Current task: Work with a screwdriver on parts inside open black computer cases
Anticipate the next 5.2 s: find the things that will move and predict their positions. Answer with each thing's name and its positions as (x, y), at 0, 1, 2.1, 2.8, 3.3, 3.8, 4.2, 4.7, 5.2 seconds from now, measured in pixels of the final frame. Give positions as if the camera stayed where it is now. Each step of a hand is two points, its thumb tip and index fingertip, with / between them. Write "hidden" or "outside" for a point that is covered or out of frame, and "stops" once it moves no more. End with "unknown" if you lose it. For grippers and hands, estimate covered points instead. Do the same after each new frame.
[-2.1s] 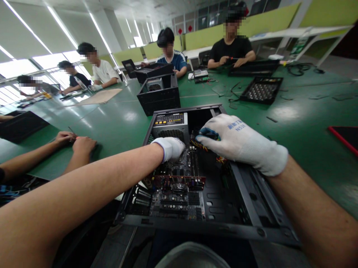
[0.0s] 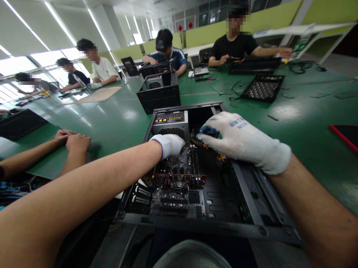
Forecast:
black computer case with red graphics card: (196, 174) (196, 174) (160, 158) (62, 143) stops
black computer case with purple port: (159, 92) (159, 92) (159, 92) (159, 92) (156, 99) (160, 115) (171, 143) (172, 148) (167, 147)
dark CPU cooler fan: (208, 132) (208, 131) (141, 135) hidden hidden hidden hidden hidden hidden
right hand: (198, 138)/(203, 135) (198, 136)/(204, 134) (197, 130)/(198, 120) (127, 116)/(134, 108) (155, 102)/(164, 97) (160, 125)/(174, 119) (174, 165)/(192, 152) (177, 176)/(195, 161) (178, 178)/(194, 168)

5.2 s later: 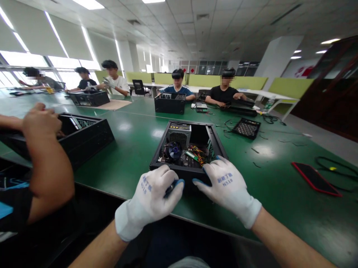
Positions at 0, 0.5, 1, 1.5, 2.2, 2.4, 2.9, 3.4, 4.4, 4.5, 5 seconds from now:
black computer case with purple port: (189, 155) (190, 152) (193, 164) (193, 168) (199, 172) stops
blue CPU cooler fan with green logo: (174, 151) (174, 151) (174, 151) (174, 151) (174, 161) (176, 161) (174, 159) (185, 155) (200, 151) stops
left hand: (180, 182)/(176, 186) (183, 164)/(178, 166) (187, 188)/(181, 193) (188, 195)/(182, 200) (187, 193)/(181, 198) (187, 194)/(181, 200) (187, 193)/(180, 198) stops
right hand: (194, 180)/(205, 174) (196, 181)/(207, 177) (206, 202)/(213, 196) unknown

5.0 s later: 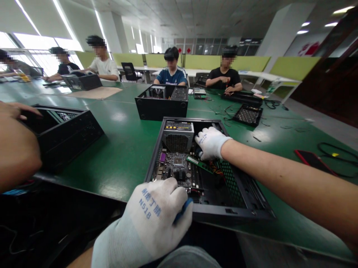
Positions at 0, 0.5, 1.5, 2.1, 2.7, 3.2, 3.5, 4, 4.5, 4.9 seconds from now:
blue CPU cooler fan with green logo: (201, 147) (203, 151) (214, 147) stops
green RAM stick: (200, 165) (200, 165) (203, 165) (203, 166) (208, 172) (213, 178) stops
left hand: (187, 200)/(180, 208) (187, 201)/(180, 208) (190, 166)/(188, 160) (191, 167)/(189, 161) (195, 173)/(190, 174) (202, 177)/(202, 171) (182, 168)/(184, 161) (178, 165)/(181, 156) (179, 163)/(180, 159) (178, 164)/(180, 159)
right hand: (201, 157)/(200, 142) (199, 157)/(201, 144) (206, 152)/(205, 142) stops

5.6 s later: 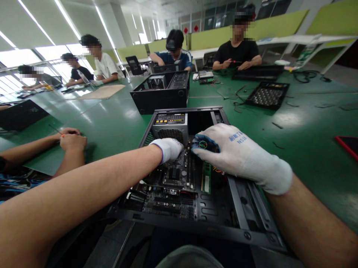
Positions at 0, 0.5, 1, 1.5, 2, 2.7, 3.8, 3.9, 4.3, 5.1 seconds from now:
black computer case with purple port: (191, 177) (191, 177) (191, 177) (191, 177) (191, 177) (191, 177) (169, 176) (143, 169) (104, 153) (58, 134)
blue CPU cooler fan with green logo: (203, 144) (204, 145) (204, 144) (204, 145) (203, 146) (203, 145) (172, 144) stops
left hand: (175, 160)/(179, 154) (175, 160)/(178, 155) (176, 159)/(179, 155) (175, 159)/(179, 155) (176, 157)/(178, 150) (174, 162)/(178, 155) (176, 170)/(168, 173) (159, 209)/(156, 208) (160, 194)/(164, 190) (56, 119)/(72, 122)
right hand: (195, 151)/(197, 139) (195, 151)/(196, 138) (195, 151)/(197, 138) (195, 151)/(197, 138) (195, 151)/(197, 139) (194, 151)/(198, 138) (216, 150)/(213, 132) (191, 143)/(192, 127) unknown

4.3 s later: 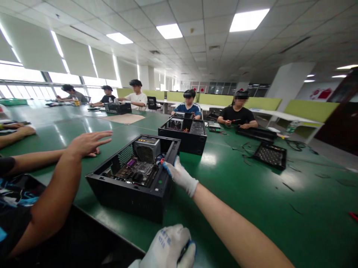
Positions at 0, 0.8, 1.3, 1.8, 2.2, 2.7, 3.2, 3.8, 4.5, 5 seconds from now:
black computer case with purple port: (151, 184) (98, 153) stops
black computer case with blue motherboard: (183, 132) (183, 133) (184, 138) (204, 163) (228, 190) (246, 223) (256, 243) (263, 255) stops
black CPU cooler fan with white label: hidden hidden hidden (188, 151) (188, 151) (188, 151) (188, 151) (209, 200) (224, 179) (222, 182)
left hand: (189, 247)/(190, 243) (117, 144)/(122, 148) (148, 168)/(149, 164) (178, 222)/(177, 226) (197, 213)/(193, 214) (206, 240)/(200, 252) outside outside outside outside

